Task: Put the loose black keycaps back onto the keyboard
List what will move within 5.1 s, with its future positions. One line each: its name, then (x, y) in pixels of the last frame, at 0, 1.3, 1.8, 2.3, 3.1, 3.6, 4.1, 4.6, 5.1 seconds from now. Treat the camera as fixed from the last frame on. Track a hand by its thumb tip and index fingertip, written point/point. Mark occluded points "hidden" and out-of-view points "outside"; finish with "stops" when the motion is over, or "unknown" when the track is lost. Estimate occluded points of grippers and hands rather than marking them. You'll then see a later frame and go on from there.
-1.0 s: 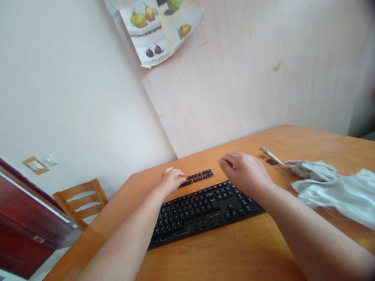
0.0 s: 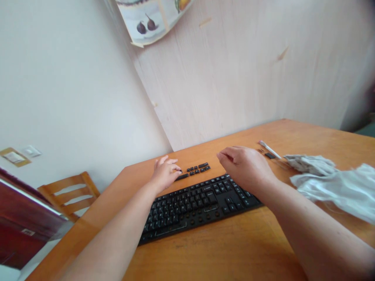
small black keycap: (189, 169) (189, 169) (189, 169) (189, 169) (189, 169) (186, 169) (184, 191) (187, 213) hidden
left hand: (180, 173)/(180, 173) (179, 222)/(186, 216) (190, 234)/(192, 216) (168, 193)/(171, 187) (187, 171)/(187, 169) (185, 170)/(186, 170) (183, 195)/(183, 193) (184, 215)/(186, 214) (185, 218)/(191, 217)

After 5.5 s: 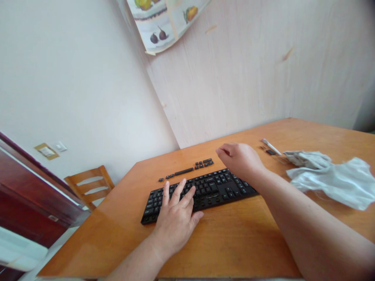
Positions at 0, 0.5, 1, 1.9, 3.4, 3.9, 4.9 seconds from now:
left hand: (201, 213)/(200, 201) (178, 178)/(180, 177) (191, 165)/(191, 164) (193, 163)/(193, 164) (194, 201)/(199, 204) (187, 179)/(189, 179) (199, 164)/(199, 163)

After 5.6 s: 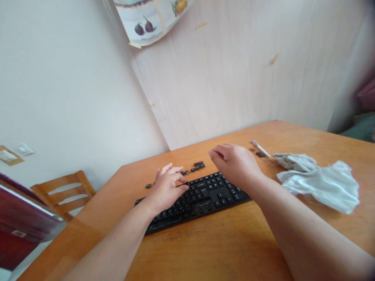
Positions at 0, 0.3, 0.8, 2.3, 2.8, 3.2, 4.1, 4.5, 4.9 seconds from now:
small black keycap: (187, 183) (192, 202) hidden hidden hidden hidden hidden hidden hidden
long black Shift keycap: (199, 164) (199, 164) (199, 164) (199, 164) (199, 164) (199, 164) (199, 164) (200, 163) (193, 171)
left hand: (186, 187)/(186, 185) (189, 205)/(190, 203) (191, 207)/(195, 207) (157, 194)/(161, 188) (119, 192)/(123, 192) (128, 190)/(134, 191) (135, 189)/(140, 193) stops
right hand: (214, 152)/(219, 163) (215, 152)/(220, 163) (215, 150)/(220, 162) (216, 152)/(221, 163) (218, 156)/(220, 163) (207, 157)/(206, 160) (201, 164)/(199, 163) (202, 163)/(202, 163) (196, 172)/(196, 172)

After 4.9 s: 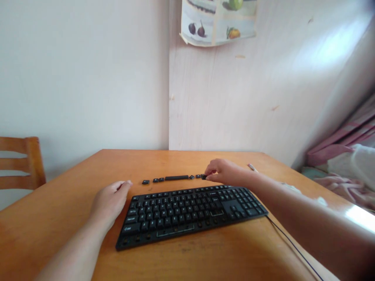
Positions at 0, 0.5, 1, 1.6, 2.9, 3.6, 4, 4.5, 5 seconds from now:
long black Shift keycap: (206, 177) (222, 207) (221, 211) (221, 211) (217, 212) hidden hidden hidden hidden
black Ctrl keycap: (146, 182) (146, 182) (146, 182) (146, 182) (146, 182) (146, 182) (146, 182) (146, 184) (133, 215)
left hand: (132, 182)/(132, 187) (132, 182)/(132, 187) (132, 182)/(132, 187) (132, 182)/(132, 187) (132, 183)/(133, 189) (132, 183)/(134, 191) stops
right hand: (210, 178)/(207, 179) (221, 211)/(219, 210) (219, 215)/(218, 214) (220, 215)/(218, 215) (211, 181)/(208, 184) (155, 180)/(156, 181) (147, 184)/(150, 181) (147, 186)/(149, 184) (134, 218)/(136, 217)

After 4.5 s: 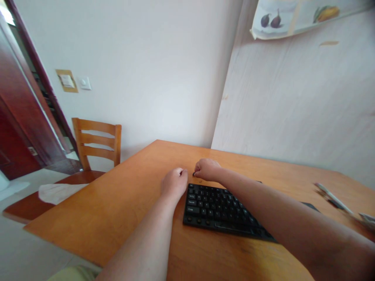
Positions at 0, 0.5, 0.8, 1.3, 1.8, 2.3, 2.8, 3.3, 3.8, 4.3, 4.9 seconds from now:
black Ctrl keycap: (195, 174) (196, 197) (192, 214) (191, 216) stops
right hand: (196, 176)/(197, 175) (195, 200)/(196, 200) (195, 218)/(195, 218) (191, 220)/(194, 222) (192, 220)/(195, 223) (198, 240)/(193, 229) (204, 234)/(191, 212) (195, 219)/(193, 224) (198, 221)/(195, 220) (197, 219)/(197, 223) (204, 240)/(190, 219)

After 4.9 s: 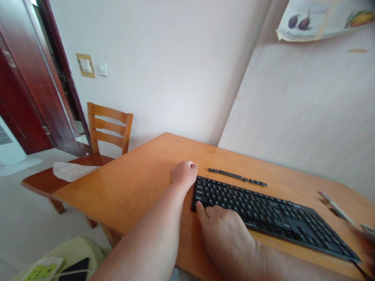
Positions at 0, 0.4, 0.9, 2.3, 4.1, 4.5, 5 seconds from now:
black Windows keycap: (210, 169) (210, 169) (210, 169) (209, 205) (206, 207) stops
right hand: (209, 225)/(197, 207) (215, 217)/(205, 214) (221, 171)/(217, 172) (212, 210)/(211, 207) (218, 230)/(205, 209) (228, 193)/(221, 192) (217, 171)/(215, 168)

